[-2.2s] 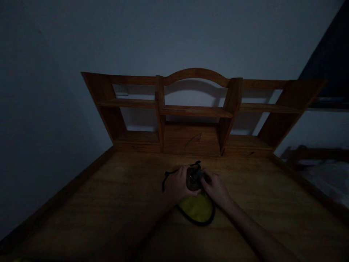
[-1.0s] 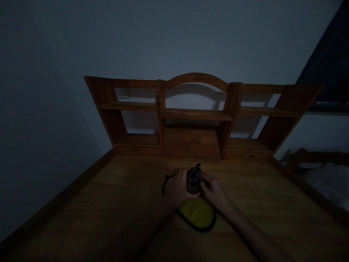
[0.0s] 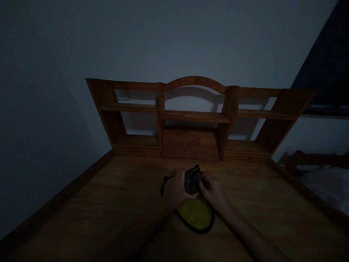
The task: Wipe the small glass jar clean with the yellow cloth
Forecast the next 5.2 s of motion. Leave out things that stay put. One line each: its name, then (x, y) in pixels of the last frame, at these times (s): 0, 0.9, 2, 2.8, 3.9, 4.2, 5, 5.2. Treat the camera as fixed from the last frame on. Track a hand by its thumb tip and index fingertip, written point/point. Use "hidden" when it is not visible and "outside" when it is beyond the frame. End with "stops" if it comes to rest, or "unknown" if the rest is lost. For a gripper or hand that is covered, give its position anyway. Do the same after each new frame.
small glass jar: (191, 183) (191, 183) (195, 188) (195, 187) (195, 190) (196, 190) (193, 183) (193, 183)
left hand: (197, 194)/(190, 172) (197, 193)/(190, 172) (200, 198)/(196, 174) (201, 199)/(195, 174) (201, 201)/(195, 175) (202, 201)/(198, 177) (198, 195)/(191, 170) (198, 195)/(191, 170)

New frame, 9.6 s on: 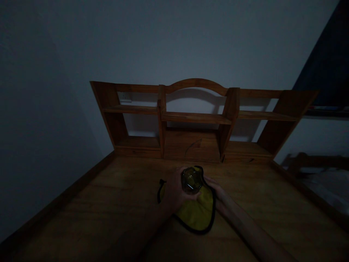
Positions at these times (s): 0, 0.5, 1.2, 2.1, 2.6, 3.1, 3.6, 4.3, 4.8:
small glass jar: (191, 180) (191, 181) (191, 182) (192, 183) (192, 182) (193, 183) (192, 182) (195, 189) (196, 185)
left hand: (198, 193)/(187, 169) (198, 193)/(187, 169) (198, 193)/(188, 169) (198, 195)/(189, 170) (198, 194)/(190, 170) (199, 195)/(190, 171) (199, 195)/(190, 170) (202, 202)/(198, 175) (201, 200)/(193, 172)

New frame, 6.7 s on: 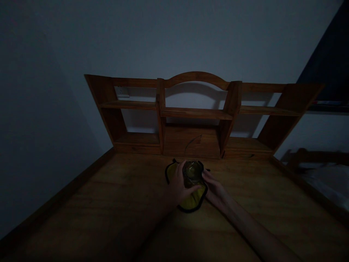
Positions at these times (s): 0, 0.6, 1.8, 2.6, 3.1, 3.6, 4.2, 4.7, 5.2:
small glass jar: (193, 174) (191, 174) (196, 187) stops
yellow cloth with black trim: (191, 196) (191, 197) (192, 206) (189, 209) stops
left hand: (200, 186)/(187, 161) (197, 184)/(187, 162) (204, 199)/(198, 171) (203, 201)/(197, 173) (203, 200)/(198, 174) (203, 201)/(196, 173) (203, 206)/(197, 176) stops
right hand: (203, 175)/(199, 168) (201, 178)/(203, 172) (201, 178)/(199, 175) (197, 188)/(196, 173) (199, 183)/(195, 175) (199, 178)/(195, 178) (197, 191)/(194, 181) stops

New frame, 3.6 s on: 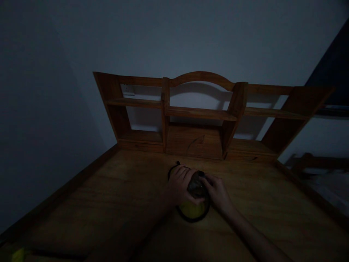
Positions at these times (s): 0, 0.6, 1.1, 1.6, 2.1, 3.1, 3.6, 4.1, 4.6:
small glass jar: (196, 186) (197, 187) (197, 187) (197, 187) (197, 188) (197, 183) (195, 179) (195, 182) (196, 183)
left hand: (204, 201)/(198, 173) (204, 205)/(199, 175) (205, 206)/(199, 175) (204, 205)/(198, 175) (204, 204)/(199, 175) (202, 193)/(200, 169) (200, 191)/(197, 165) (203, 198)/(198, 169) (203, 199)/(198, 169)
right hand: (201, 178)/(197, 177) (199, 190)/(196, 180) (198, 189)/(196, 180) (198, 189)/(196, 179) (198, 189)/(196, 181) (202, 177)/(198, 178) (203, 177)/(200, 175) (202, 183)/(200, 171) (202, 177)/(198, 174)

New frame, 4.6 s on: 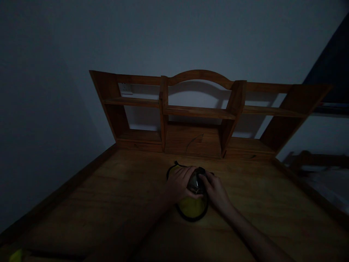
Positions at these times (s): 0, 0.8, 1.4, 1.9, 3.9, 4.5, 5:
small glass jar: (195, 182) (193, 176) (192, 172) (192, 173) (188, 175) (195, 184) (197, 181)
yellow cloth with black trim: (191, 205) (190, 200) (190, 197) (190, 198) (190, 203) (190, 207) (191, 207)
right hand: (201, 175)/(197, 173) (204, 171)/(197, 169) (206, 173)/(202, 165) (206, 173)/(203, 165) (197, 182)/(194, 173) (194, 187)/(193, 179) (199, 178)/(196, 174)

